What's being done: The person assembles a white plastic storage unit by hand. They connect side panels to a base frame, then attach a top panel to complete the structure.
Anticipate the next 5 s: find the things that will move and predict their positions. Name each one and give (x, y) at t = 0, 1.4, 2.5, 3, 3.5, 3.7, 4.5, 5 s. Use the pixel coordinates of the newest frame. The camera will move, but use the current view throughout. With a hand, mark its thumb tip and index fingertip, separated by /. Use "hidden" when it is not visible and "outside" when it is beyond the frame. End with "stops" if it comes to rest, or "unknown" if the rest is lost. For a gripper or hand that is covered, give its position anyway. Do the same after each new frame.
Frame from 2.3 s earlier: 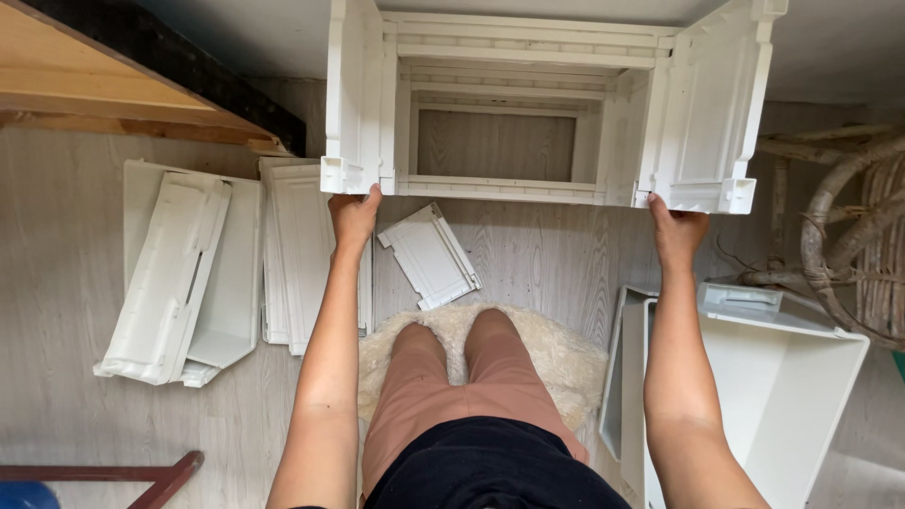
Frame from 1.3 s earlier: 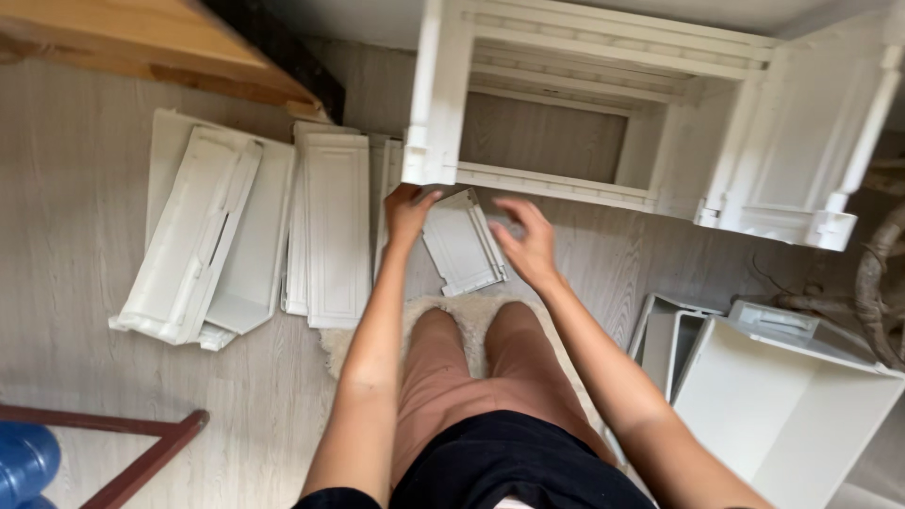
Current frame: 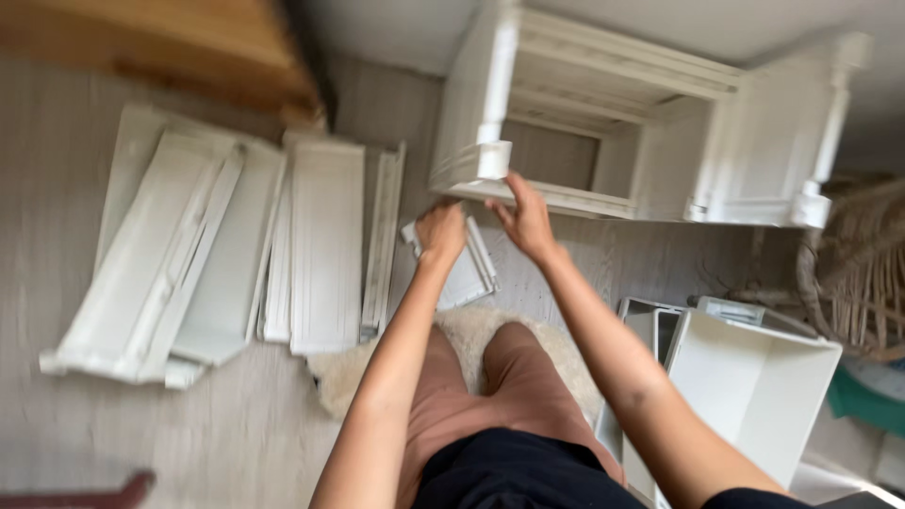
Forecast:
white plastic storage unit frame: (594, 127) (617, 87) (623, 80) (613, 87) (601, 101) (601, 101) (586, 126) (605, 165)
left hand: (459, 219)/(459, 206) (690, 174)/(685, 169) (671, 179)/(671, 175) (664, 182)/(670, 174) (637, 182)/(651, 151) (560, 134)/(556, 107) (436, 190)/(426, 185) (438, 217)/(434, 192)
right hand: (500, 200)/(507, 182) (666, 174)/(686, 163) (669, 176)/(686, 166) (663, 183)/(691, 168) (617, 232)/(622, 213) (624, 174)/(636, 149) (634, 89)/(643, 47) (633, 128)/(648, 90)

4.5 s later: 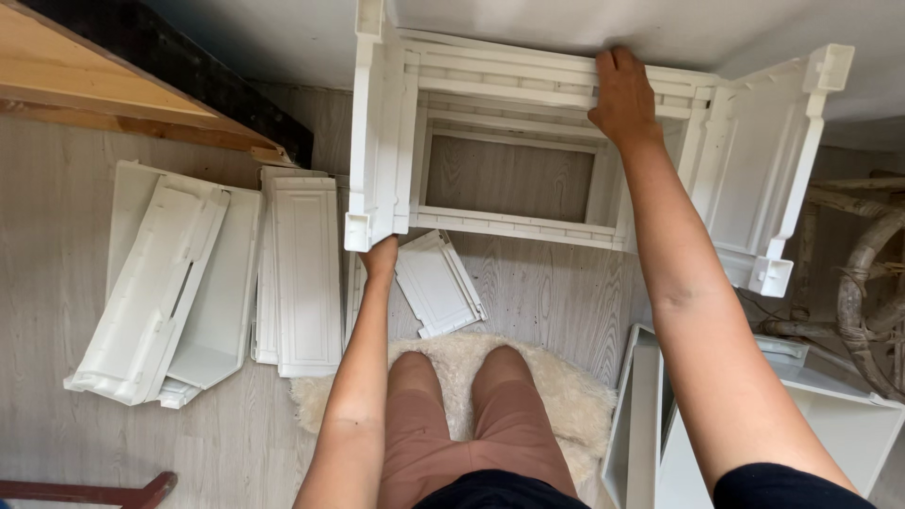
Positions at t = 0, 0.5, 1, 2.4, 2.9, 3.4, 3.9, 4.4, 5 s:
white plastic storage unit frame: (544, 156) (552, 208) (534, 246) (499, 318) (504, 292) (505, 283) (510, 281) (519, 284) (565, 271)
left hand: (394, 228)/(386, 221) (379, 263)/(377, 237) (370, 117)/(395, 95) (365, 248)/(394, 233) (415, 210)/(449, 213) (432, 216)/(447, 225) (426, 234)/(437, 229) (427, 246)/(444, 228) (441, 208)/(442, 186)
right hand: (600, 110)/(603, 61) (591, 160)/(600, 117) (603, 212)/(611, 175) (416, 309)/(399, 278) (450, 273)/(447, 235) (473, 282)/(465, 239) (470, 285)/(458, 236) (462, 289)/(444, 235) (550, 255)/(565, 206)

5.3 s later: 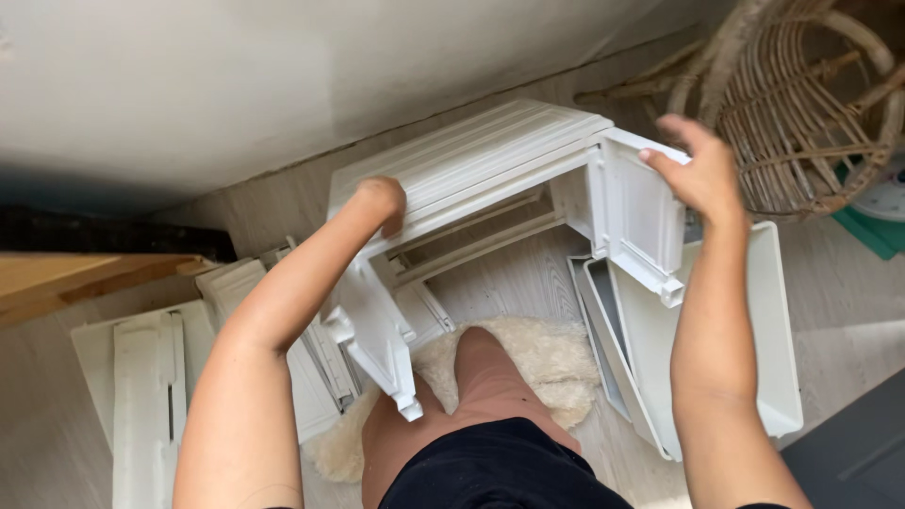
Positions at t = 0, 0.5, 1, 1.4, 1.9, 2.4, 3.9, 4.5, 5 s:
white plastic storage unit frame: (488, 219) (465, 225) (465, 212) (465, 217) (467, 212) (461, 219) (479, 218) (481, 214) (467, 164)
left hand: (390, 232)/(389, 219) (580, 180)/(584, 121) (587, 179)/(593, 124) (587, 174)/(596, 143) (588, 166)/(602, 145) (574, 167)/(564, 125) (442, 204)/(444, 184) (400, 260)/(397, 219) (317, 228)/(285, 190)
right hand: (643, 158)/(656, 126) (654, 200)/(663, 176) (654, 208)/(661, 172) (644, 210)/(654, 173) (649, 207)/(655, 171) (644, 199)/(654, 163) (487, 210)/(463, 168) (488, 217)/(467, 177) (485, 126)/(472, 87)

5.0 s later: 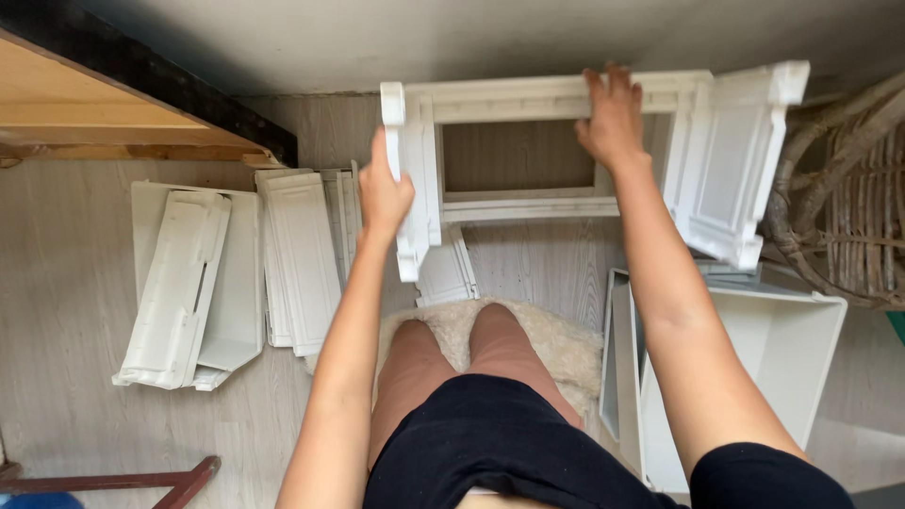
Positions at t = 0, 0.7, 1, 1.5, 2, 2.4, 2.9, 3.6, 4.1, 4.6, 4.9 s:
white plastic storage unit frame: (552, 156) (520, 118) (518, 123) (528, 137) stops
long white back panel with rail: (346, 233) (346, 233) (346, 233) (346, 233) (346, 233) (346, 233) (346, 233) (346, 233) (295, 264) (305, 239) (370, 244)
left hand: (397, 175)/(380, 127) (360, 115)/(347, 56) (358, 137)/(336, 78) (374, 113)/(312, 65) (391, 113)/(323, 64) (416, 122)/(348, 72) (396, 114)/(346, 76) (371, 321)/(367, 306) (385, 294)/(357, 275) (413, 281)/(394, 260) (423, 267)/(406, 257)
right hand: (592, 124)/(596, 79) (703, 100)/(736, 73) (698, 117)/(736, 70) (707, 95)/(782, 34) (698, 101)/(767, 47) (681, 88)/(746, 42) (677, 73)/(717, 49) (420, 256)/(411, 251) (472, 264)/(469, 254) (387, 267)/(395, 255) (434, 268)/(444, 252)

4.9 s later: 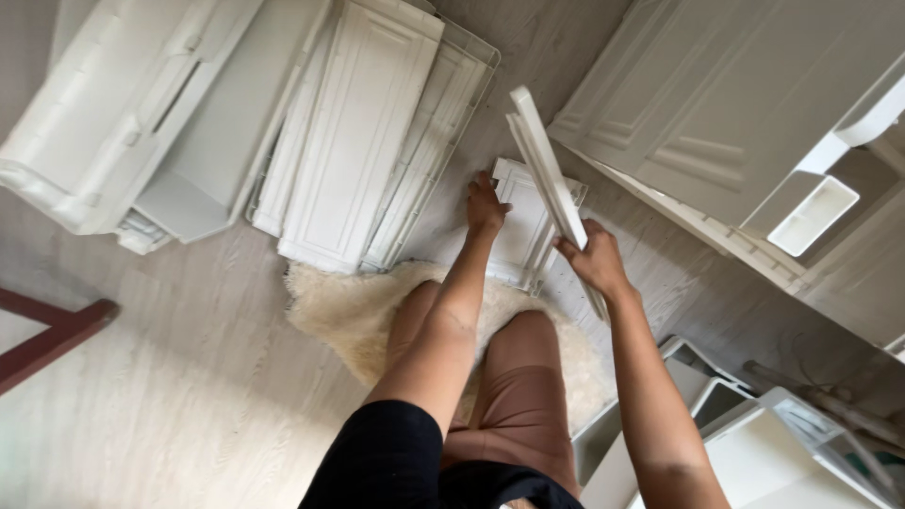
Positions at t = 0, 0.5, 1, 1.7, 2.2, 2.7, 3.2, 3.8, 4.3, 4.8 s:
small white side panel: (527, 226) (476, 221) (600, 339) outside hidden outside hidden hidden outside outside
long white back panel with rail: (554, 198) (645, 284) outside outside outside outside outside outside outside outside
long flat white embossed panel: (361, 134) (361, 134) (361, 134) (361, 134) (361, 134) (361, 134) (361, 134) (361, 134) (361, 134) (365, 165)
left hand: (500, 202)/(485, 176) (453, 178)/(444, 148) (449, 161)/(506, 41) (609, 433)/outside outside (842, 410)/(716, 425) (896, 361)/outside outside (363, 143)/(386, 122) (392, 242)/(381, 229)
right hand: (552, 239)/(569, 222) (608, 278)/(645, 207) outside outside outside outside outside outside outside (469, 228)/(466, 224)

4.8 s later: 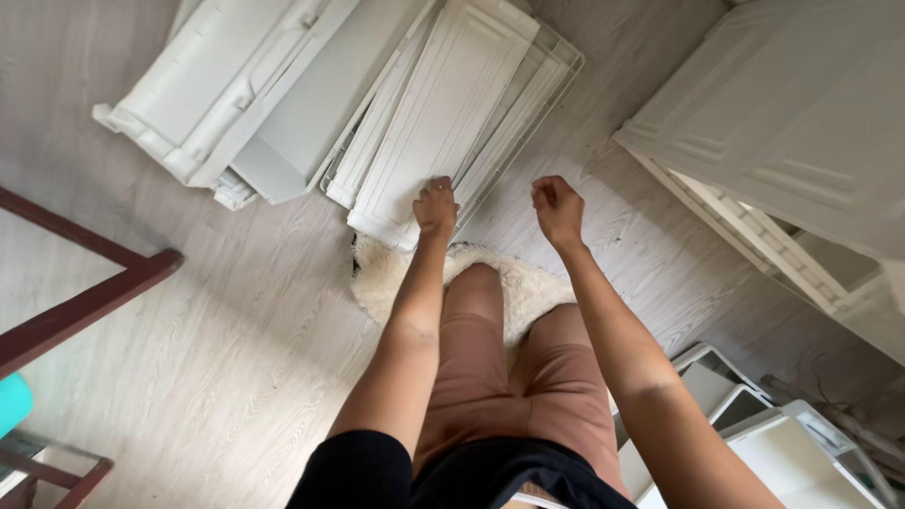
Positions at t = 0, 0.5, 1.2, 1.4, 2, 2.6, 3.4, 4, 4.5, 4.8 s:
narrow white plastic rail: hidden (495, 146) (530, 191) (553, 250) outside outside outside outside outside outside
left hand: (453, 200)/(445, 185) (416, 183)/(412, 171) (502, 207)/(480, 164) (569, 261)/(548, 200) (814, 242)/(847, 64) (783, 168)/(807, 128) (766, 168)/(769, 162) (768, 197)/(801, 147) (804, 207)/(852, 123) (640, 256)/(647, 210)
right hand: (538, 193)/(536, 189) (482, 165)/(489, 141) (533, 219)/(553, 175) (556, 288)/(569, 261) (881, 486)/outside (857, 414)/outside (833, 372)/(893, 332) (861, 365)/outside (854, 362)/outside (806, 369)/(871, 371)

